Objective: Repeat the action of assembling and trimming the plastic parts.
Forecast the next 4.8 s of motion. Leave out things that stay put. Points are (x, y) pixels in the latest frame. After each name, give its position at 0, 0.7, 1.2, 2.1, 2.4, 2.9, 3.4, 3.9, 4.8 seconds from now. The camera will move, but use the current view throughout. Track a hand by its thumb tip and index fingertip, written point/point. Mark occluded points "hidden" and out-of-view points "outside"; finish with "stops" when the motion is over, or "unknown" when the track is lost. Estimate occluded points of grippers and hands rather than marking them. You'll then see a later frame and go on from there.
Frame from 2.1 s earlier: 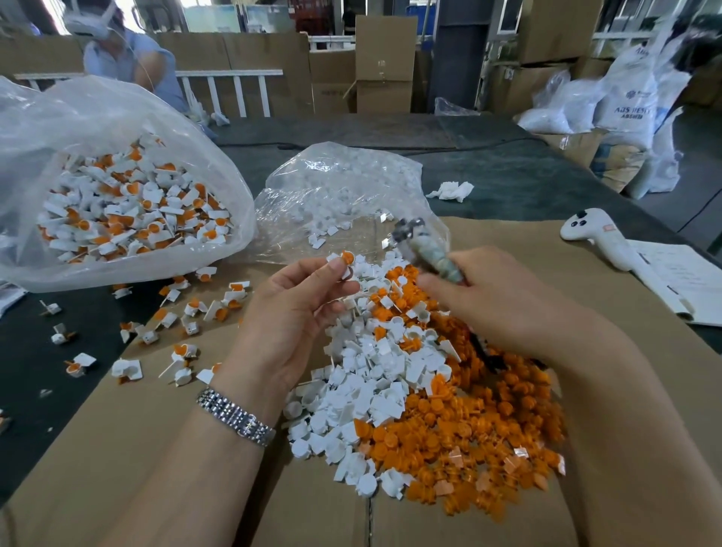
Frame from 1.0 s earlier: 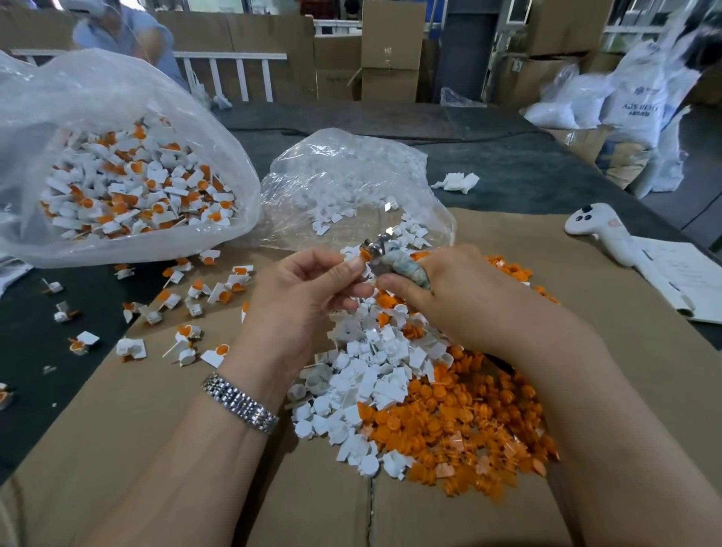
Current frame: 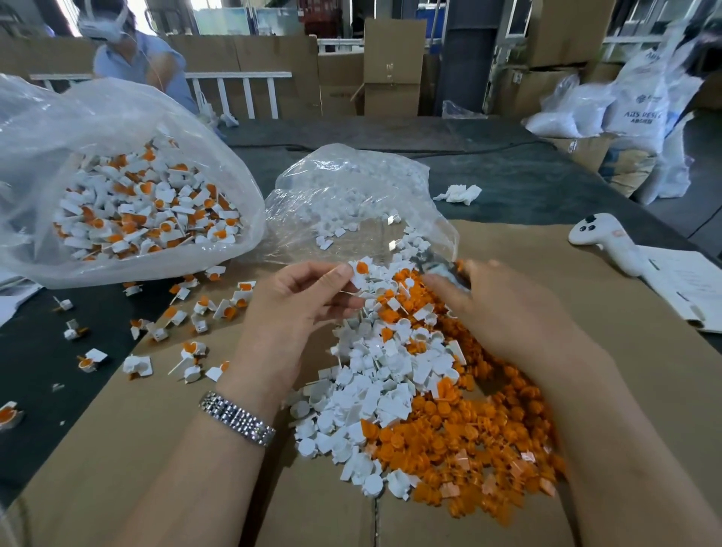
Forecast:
pliers with taped grip: (447, 274) (460, 287) (530, 313) stops
white plastic pin piece: hidden hidden (326, 283) (368, 286) (378, 286) (378, 290) (371, 296) (372, 282) (372, 278)
orange plastic cap: hidden hidden hidden (400, 271) (401, 264) (383, 279) (376, 284) (380, 274) (382, 277)
left hand: (348, 271)/(351, 273) (321, 299)/(335, 287) (327, 286)/(329, 277) (368, 297)/(369, 275) (369, 289)/(383, 277) (374, 295)/(385, 283) (367, 282)/(385, 285) (368, 290)/(380, 273) (369, 275)/(371, 274)
right hand: (422, 271)/(455, 286) (448, 286)/(465, 273) (400, 301)/(394, 295) (405, 276)/(402, 264) (408, 271)/(401, 258) (389, 282)/(380, 274) (382, 283)/(381, 282) (387, 276)/(389, 278) (386, 286)/(377, 264)

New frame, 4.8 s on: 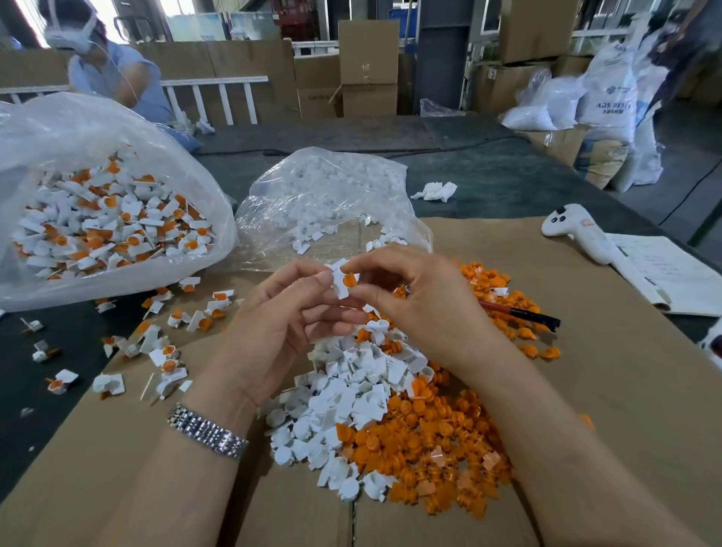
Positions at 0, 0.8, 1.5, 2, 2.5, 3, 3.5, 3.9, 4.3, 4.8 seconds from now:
pliers with taped grip: (499, 308) (499, 308) (404, 280) (368, 291) (362, 295) (424, 291) (508, 327) stops
white plastic pin piece: (340, 282) (327, 284) (320, 271) (325, 273) (317, 277) hidden hidden hidden hidden hidden
orange plastic cap: (350, 280) (337, 288) (330, 269) (336, 273) (324, 269) hidden hidden hidden hidden hidden
white plastic pin piece: hidden hidden hidden hidden hidden hidden (302, 303) (318, 290) (333, 287) (343, 283)
left hand: (336, 279)/(339, 278) (337, 293)/(332, 285) (328, 275)/(325, 269) (333, 279)/(329, 275) (311, 271)/(315, 272) (297, 315)/(314, 295) (317, 297)/(314, 292) (329, 299)/(324, 282) (328, 298)/(335, 276) (337, 302)/(337, 287)
right hand: (355, 288)/(345, 267) (382, 290)/(392, 261) (390, 295)/(417, 314) (354, 307)/(382, 319) (345, 300)/(392, 321) (407, 299)/(444, 285) (395, 285)/(401, 269) (389, 276)/(389, 273) (367, 277)/(355, 266) (354, 288)/(350, 274)

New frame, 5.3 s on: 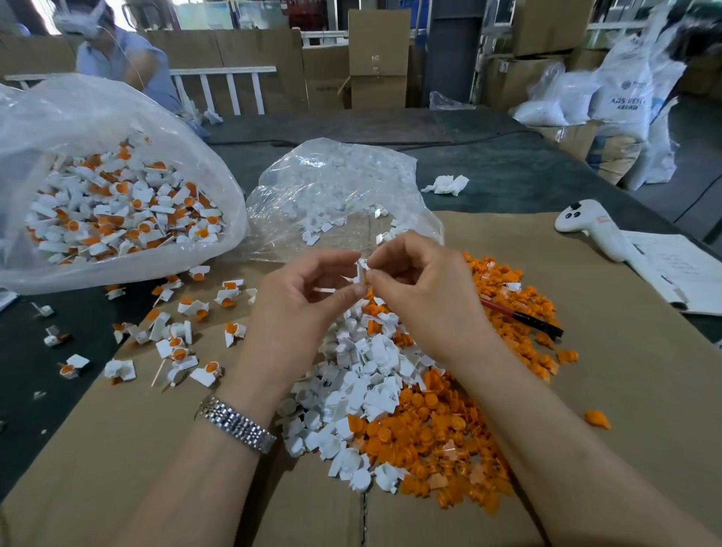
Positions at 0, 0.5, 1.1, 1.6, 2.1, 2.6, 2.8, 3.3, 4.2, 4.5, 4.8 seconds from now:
pliers with taped grip: (502, 309) (502, 309) (502, 309) (502, 309) (502, 309) (447, 298) (447, 265) (394, 273) (381, 280) (439, 262) (451, 277)
white plastic pin piece: (360, 272) (350, 271) (359, 280) (359, 287) (356, 288) (337, 268) (333, 260) (327, 248) (318, 252) hidden hidden
orange plastic cap: (369, 279) (365, 272) (369, 282) (365, 288) (362, 287) (346, 269) (344, 261) (338, 247) (327, 249) hidden hidden
left hand: (365, 291)/(359, 258) (361, 290)/(359, 253) (354, 288)/(356, 272) (359, 293)/(360, 293) (360, 289)/(354, 292) (344, 271)/(343, 274) (342, 265)/(344, 270) (333, 252)/(337, 256) (319, 255)/(319, 262) (229, 276)/(228, 266) (323, 331)/(327, 317)
right hand: (371, 271)/(369, 267) (367, 285)/(360, 260) (367, 288)/(367, 263) (357, 293)/(360, 273) (356, 296)/(355, 269) (435, 323)/(472, 312) (439, 283)/(457, 293) (375, 285)/(405, 314) (358, 285)/(399, 305) (419, 272)/(454, 272) (433, 287)/(474, 274)

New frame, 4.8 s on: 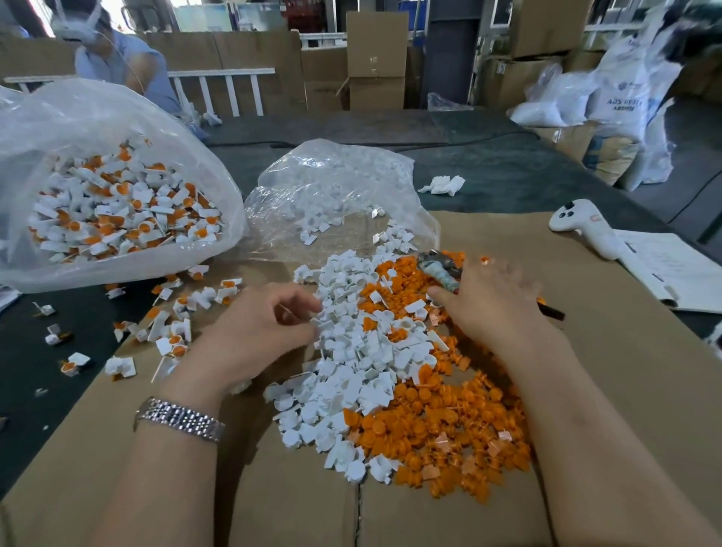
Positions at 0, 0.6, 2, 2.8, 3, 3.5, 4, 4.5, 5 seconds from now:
pliers with taped grip: (444, 275) (449, 281) (530, 319) (530, 319) (530, 319) (530, 319) (530, 319) (451, 285) (390, 274)
white plastic pin piece: hidden (318, 300) (372, 269) (366, 274) (361, 269) (357, 267) (361, 272) (341, 260) (325, 248)
orange plastic cap: hidden hidden (408, 267) (373, 265) (371, 263) (370, 270) (364, 279) (351, 260) (337, 246)
left hand: (321, 329)/(324, 315) (325, 295)/(310, 308) (369, 281)/(366, 261) (369, 279)/(364, 260) (364, 278)/(362, 259) (359, 274)/(361, 265) (362, 277)/(358, 272) (351, 264)/(346, 263) (338, 253)/(334, 253)
right hand: (428, 285)/(469, 273) (419, 279)/(448, 267) (410, 264)/(412, 263) (376, 264)/(382, 269) (374, 270)/(377, 266) (372, 278)/(369, 259) (410, 271)/(425, 251) (442, 297)/(469, 293) (383, 287)/(408, 317)

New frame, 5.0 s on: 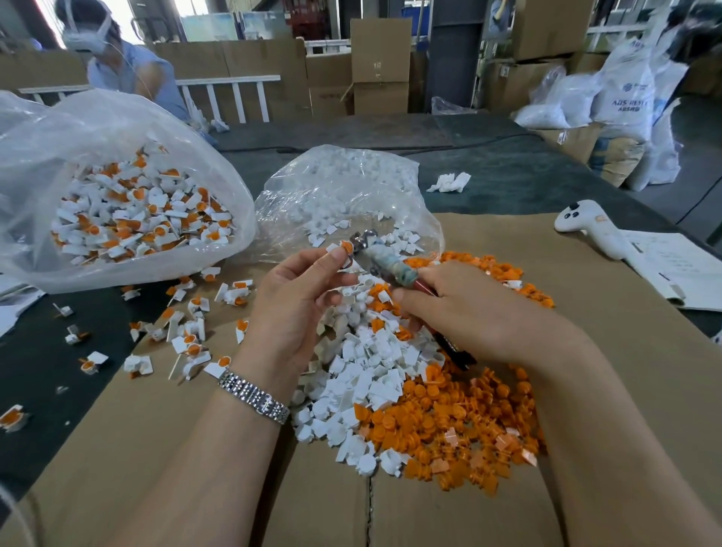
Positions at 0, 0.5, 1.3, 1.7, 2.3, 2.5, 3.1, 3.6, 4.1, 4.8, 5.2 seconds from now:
pliers with taped grip: (399, 272) (386, 280) (438, 268) (453, 284) (549, 314) stops
white plastic pin piece: hidden hidden hidden hidden (327, 289) (341, 287) (361, 284) (373, 285) (366, 275) (366, 267) (362, 262)
orange plastic cap: hidden hidden hidden hidden hidden hidden (403, 259) (377, 273) (373, 268) stops
left hand: (347, 253)/(343, 253) (348, 258)/(343, 260) (266, 270)/(269, 255) (324, 316)/(328, 317) (321, 292)/(324, 285) (334, 290)/(332, 280) (356, 292)/(363, 268) (358, 281)/(376, 270) (360, 278)/(376, 264) (358, 263)/(367, 263) (365, 278)/(366, 275)
right hand: (391, 286)/(416, 316) (374, 292)/(390, 310) (422, 276)/(452, 275) (435, 293)/(477, 280) (431, 307)/(432, 302) (433, 307)/(429, 300) (406, 261)/(409, 256) (383, 274)/(383, 267) (381, 271)/(381, 261) (384, 276)/(378, 253) (381, 275)/(377, 255)

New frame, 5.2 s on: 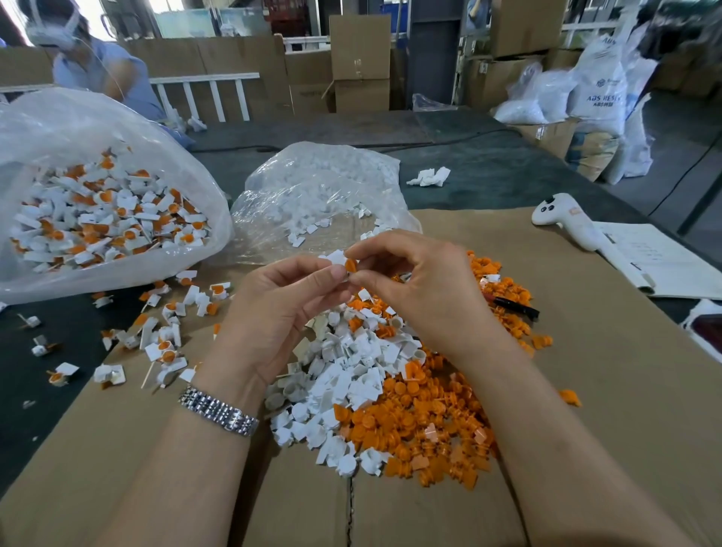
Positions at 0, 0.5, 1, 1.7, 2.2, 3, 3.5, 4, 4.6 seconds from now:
pliers with taped grip: (508, 306) (508, 306) (430, 276) (369, 269) (364, 274) (427, 272) (420, 286) (413, 277) (413, 277)
white plastic pin piece: (337, 261) (332, 267) (318, 259) (316, 252) (314, 259) hidden hidden hidden hidden
orange plastic cap: (350, 265) (342, 268) (328, 257) (326, 251) (325, 255) hidden hidden hidden hidden
left hand: (341, 277)/(342, 274) (340, 272)/(338, 271) (326, 263)/(325, 265) (324, 252)/(324, 258) (321, 259)/(321, 266) (317, 305)/(312, 304) (315, 317)/(320, 304) (313, 303)/(320, 299) (337, 318)/(339, 302)
right hand: (357, 273)/(353, 253) (373, 274)/(383, 246) (423, 291)/(454, 282) (359, 282)/(387, 306) (345, 284)/(379, 302) (415, 284)/(454, 271) (407, 297)/(423, 269) (412, 281)/(413, 284) (401, 269)/(404, 273)

